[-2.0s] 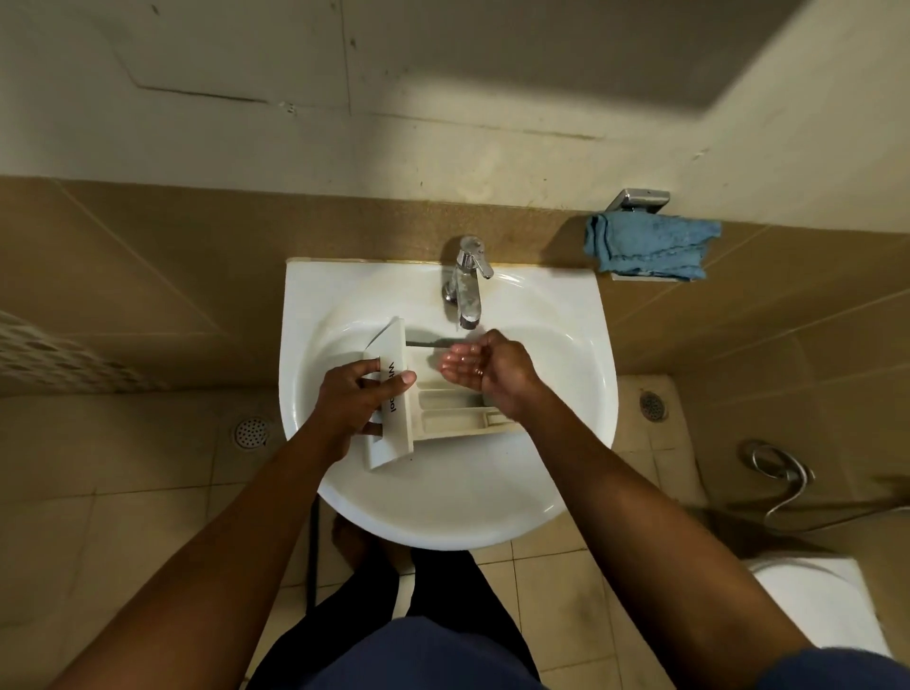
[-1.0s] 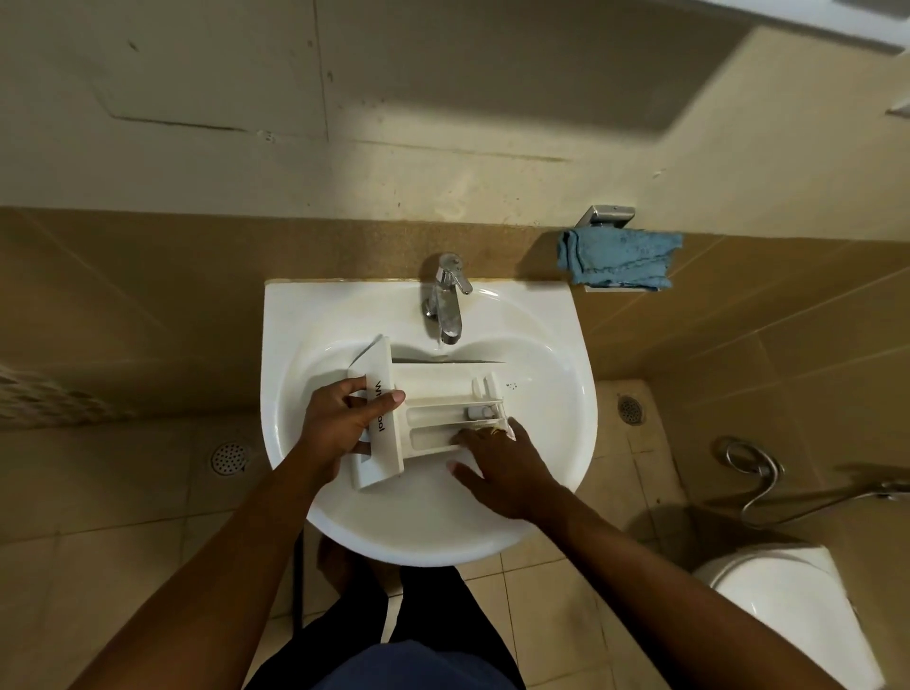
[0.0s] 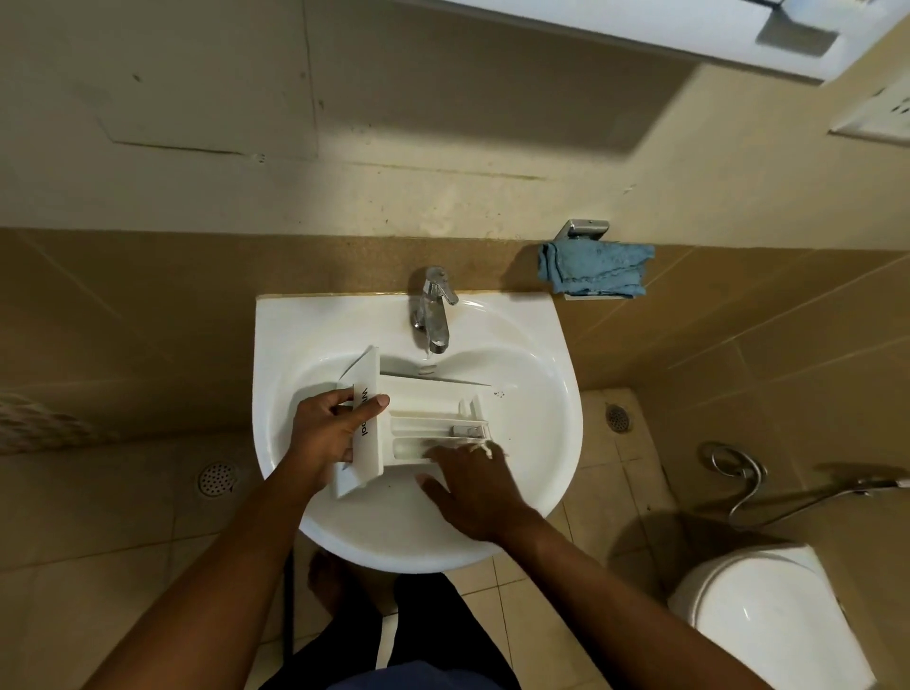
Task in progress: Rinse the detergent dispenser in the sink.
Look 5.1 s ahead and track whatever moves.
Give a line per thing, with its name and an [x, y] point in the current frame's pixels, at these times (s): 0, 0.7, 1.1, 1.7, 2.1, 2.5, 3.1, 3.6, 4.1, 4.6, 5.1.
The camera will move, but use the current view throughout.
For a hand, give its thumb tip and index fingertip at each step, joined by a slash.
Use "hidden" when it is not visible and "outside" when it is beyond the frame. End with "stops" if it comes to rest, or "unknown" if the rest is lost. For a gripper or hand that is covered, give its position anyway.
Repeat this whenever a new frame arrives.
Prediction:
white detergent dispenser drawer: [417, 420] [410, 418] [421, 419] [431, 410] [422, 418] [420, 426] [404, 411] [401, 408] [408, 407] [407, 408] [399, 395]
left hand: [385, 399]/[361, 390] [385, 399]/[366, 393] [391, 415]/[373, 397] [360, 477]/[357, 423] [339, 460]/[341, 431] [387, 429]/[361, 399] [394, 390]/[365, 387] [395, 384]/[367, 380] stops
right hand: [423, 472]/[423, 453] [445, 432]/[433, 428] [523, 389]/[510, 382] [495, 427]/[507, 402] [486, 433]/[510, 413] [501, 404]/[496, 389] [436, 332]/[409, 333] [453, 368]/[438, 388] [494, 413]/[479, 411] [443, 326]/[411, 338] [405, 412]/[394, 418]

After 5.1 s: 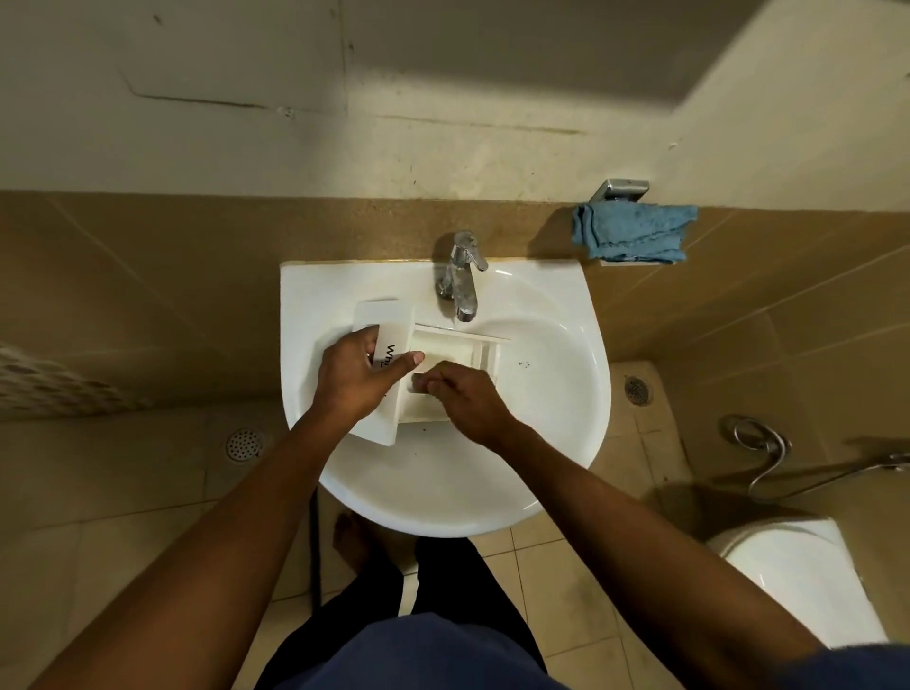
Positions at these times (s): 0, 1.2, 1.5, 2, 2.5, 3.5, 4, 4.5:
white detergent dispenser drawer: [427, 364] [453, 385] [449, 389] [454, 367] [445, 386] [446, 392] [466, 395] [465, 407]
left hand: [418, 351]/[395, 342] [409, 451]/[398, 391] [380, 453]/[387, 414] [410, 441]/[392, 388] [384, 367]/[384, 367] [370, 375]/[381, 366] [394, 376]/[393, 367] [383, 402]/[397, 391]
right hand: [432, 381]/[421, 388] [521, 362]/[518, 364] [532, 391]/[531, 369] [533, 346]/[529, 334] [525, 285]/[514, 280] [531, 320]/[528, 324] [554, 314]/[540, 347] [548, 321]/[540, 343]

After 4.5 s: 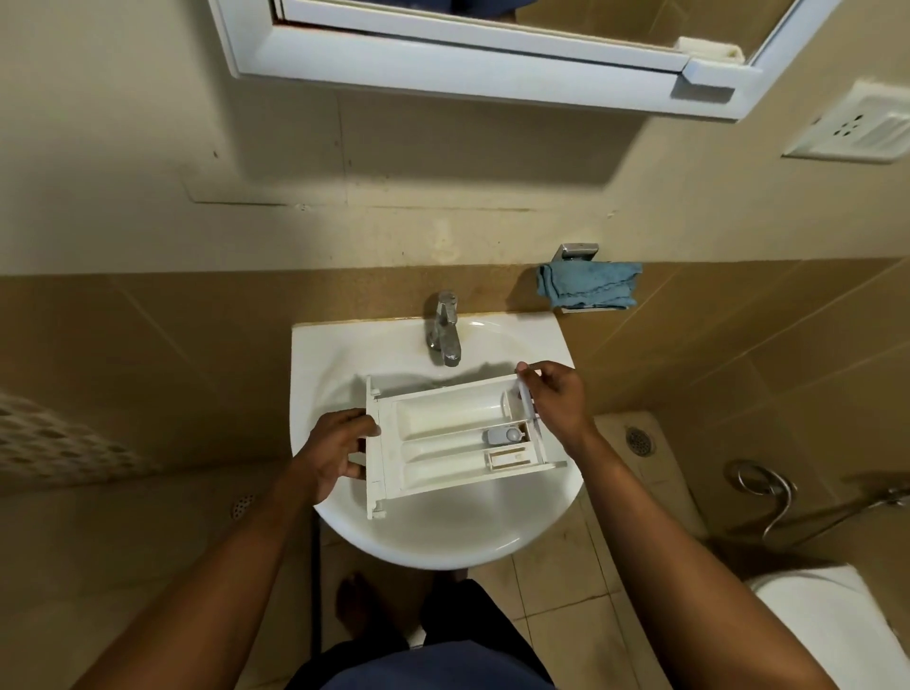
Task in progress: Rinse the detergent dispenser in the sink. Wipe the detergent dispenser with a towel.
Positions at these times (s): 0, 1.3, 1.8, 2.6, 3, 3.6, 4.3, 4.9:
white detergent dispenser drawer: [452, 438] [469, 440] [475, 425] [466, 397] [475, 388] [465, 408] [464, 421] [462, 423]
blue towel: [589, 285] [589, 285] [589, 285] [589, 285] [589, 285] [589, 285] [573, 280] [556, 295]
left hand: [379, 434]/[392, 426] [411, 427]/[413, 424] [434, 458]/[426, 409] [424, 458]/[404, 412] [424, 446]/[414, 401] [418, 385]/[402, 406] [422, 369]/[403, 404] [425, 331]/[430, 338]
right hand: [520, 360]/[517, 381] [552, 355]/[546, 342] [531, 377]/[552, 406] [536, 392]/[545, 398] [548, 382]/[552, 387] [542, 356]/[535, 363] [581, 284]/[582, 274] [578, 268]/[573, 271]

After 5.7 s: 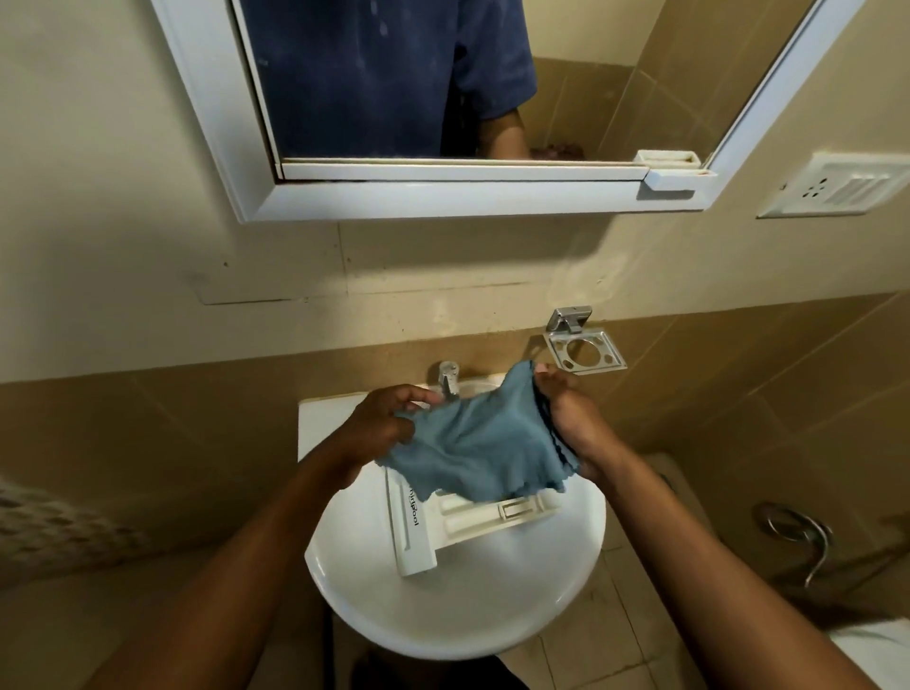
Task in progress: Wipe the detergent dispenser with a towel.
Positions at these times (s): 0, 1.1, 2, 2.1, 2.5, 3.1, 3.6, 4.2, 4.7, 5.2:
white detergent dispenser drawer: [462, 516] [464, 494] [459, 492] [463, 493] [447, 485] [449, 485] [453, 488] [456, 493] [445, 485] [438, 484]
blue towel: [483, 445] [537, 502] [448, 522] [474, 520] [433, 520] [464, 517] [456, 519] [440, 533] [414, 500] [383, 478]
left hand: [421, 432]/[441, 401] [434, 505]/[411, 509] [412, 503]/[416, 501] [416, 507]/[419, 507] [390, 514]/[401, 500] [402, 506]/[407, 498] [413, 503]/[413, 496] [409, 507]/[412, 499] [396, 502]/[402, 499] [385, 501]/[394, 506]
right hand: [536, 367]/[511, 380] [526, 482]/[531, 473] [472, 548]/[445, 529] [493, 535]/[468, 524] [459, 554]/[430, 532] [481, 522]/[459, 507] [487, 535]/[456, 512] [458, 564]/[432, 537] [435, 543]/[406, 516] [387, 501]/[372, 479]

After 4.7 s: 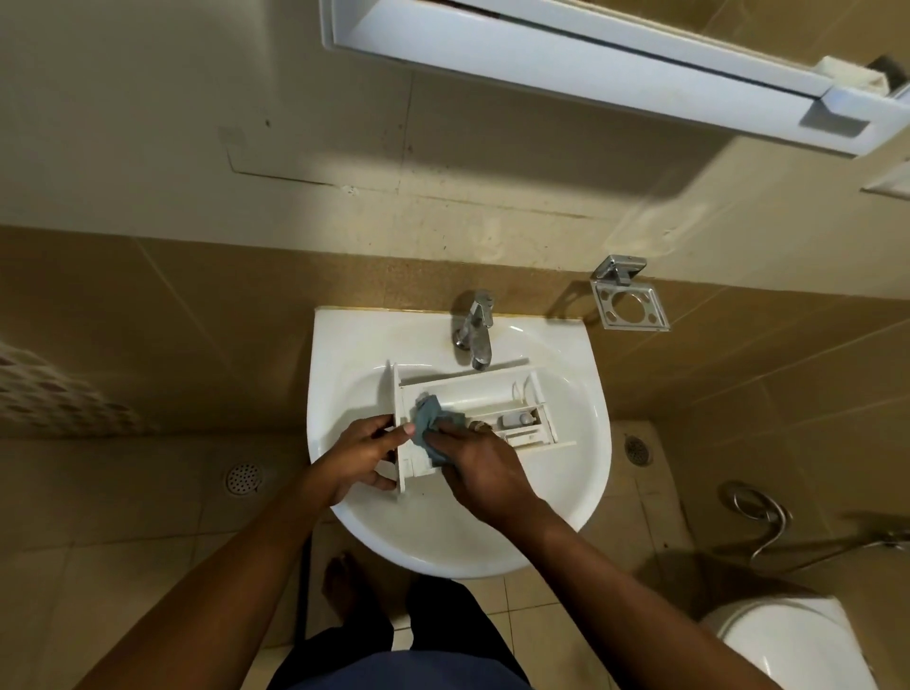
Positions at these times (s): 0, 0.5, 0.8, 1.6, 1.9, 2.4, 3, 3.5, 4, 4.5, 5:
blue towel: [432, 425] [401, 399] [426, 444] [420, 438] [417, 436] [421, 454] [433, 479] [418, 407] [424, 485] [438, 449] [443, 459]
right hand: [448, 470]/[422, 440] [404, 422]/[390, 398] [421, 418]/[411, 416] [416, 380]/[417, 368] [412, 457]/[409, 448] [429, 473]/[412, 446] [435, 474]/[430, 459] [424, 436]/[417, 398] [424, 485]/[428, 466] [450, 456]/[453, 441] [452, 477]/[460, 464]

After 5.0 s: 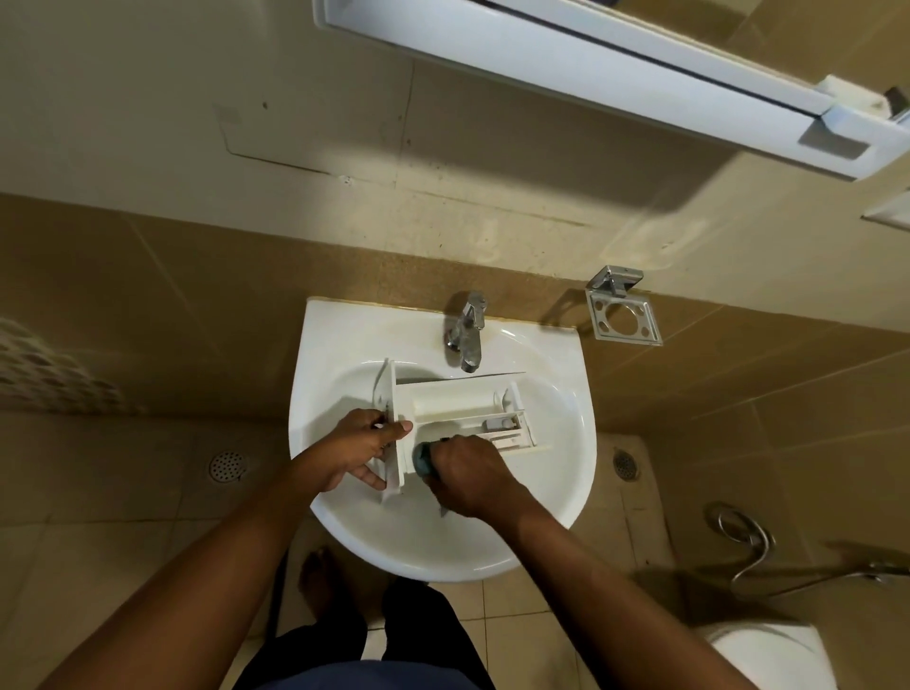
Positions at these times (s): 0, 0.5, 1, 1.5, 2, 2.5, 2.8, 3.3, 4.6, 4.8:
blue towel: [424, 460] [482, 428] [467, 427] [459, 431] [459, 424] [422, 438] [458, 450] [426, 455] [406, 424] [392, 411]
left hand: [410, 426]/[402, 428] [403, 423]/[402, 427] [410, 424]/[407, 429] [412, 424]/[410, 428] [404, 426]/[404, 426] [404, 424]/[404, 426] [407, 434]/[408, 427] [391, 458]/[399, 432] [390, 461]/[387, 428] [393, 461]/[383, 426]
right hand: [431, 478]/[441, 466] [475, 423]/[482, 412] [474, 428]/[473, 421] [480, 443]/[465, 426] [460, 423]/[480, 412] [430, 429]/[430, 424] [470, 455]/[469, 434] [421, 475]/[427, 444] [394, 438]/[397, 406] [395, 431]/[387, 403]

